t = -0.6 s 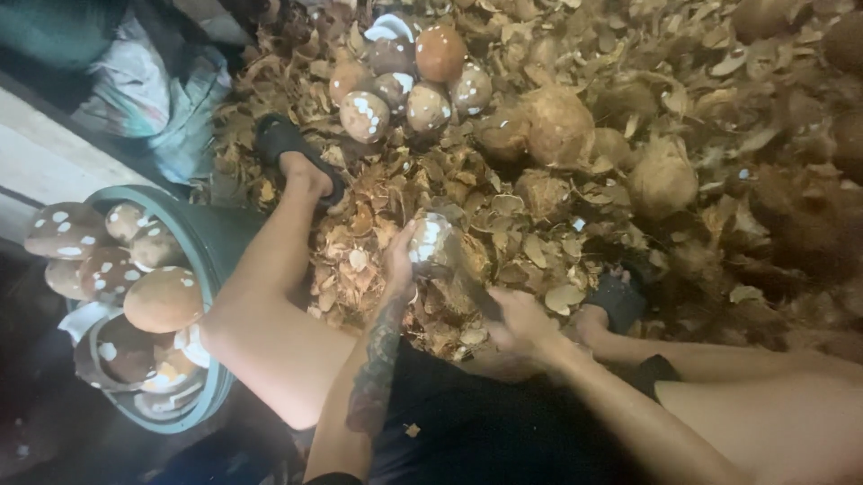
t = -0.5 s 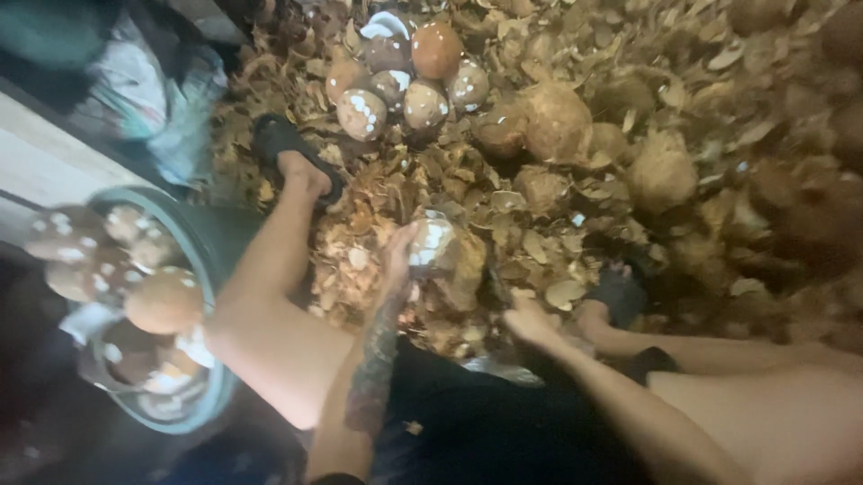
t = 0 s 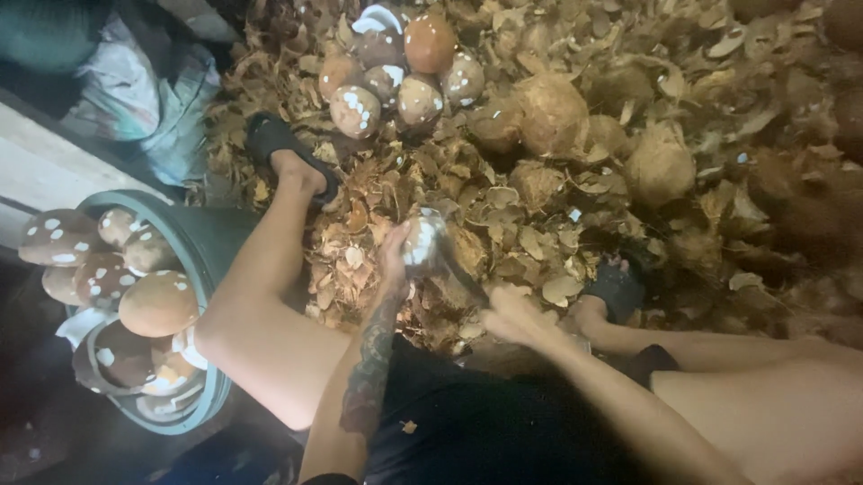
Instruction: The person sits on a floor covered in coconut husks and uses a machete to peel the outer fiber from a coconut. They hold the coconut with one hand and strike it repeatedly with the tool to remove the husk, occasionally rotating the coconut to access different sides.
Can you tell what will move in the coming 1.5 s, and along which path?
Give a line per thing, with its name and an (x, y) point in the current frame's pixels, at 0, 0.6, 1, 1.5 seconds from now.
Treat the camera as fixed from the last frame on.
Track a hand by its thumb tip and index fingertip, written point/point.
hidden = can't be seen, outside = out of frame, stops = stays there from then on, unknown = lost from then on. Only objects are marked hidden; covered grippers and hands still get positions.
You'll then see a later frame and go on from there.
machete: (468, 283) (623, 256) (464, 278) (487, 257)
left hand: (407, 223)/(409, 223) (411, 226)/(414, 222) (408, 225)/(412, 225) (421, 236)/(421, 219)
right hand: (473, 323)/(485, 310) (510, 347)/(518, 351) (462, 332)/(472, 319) (466, 301)/(474, 295)

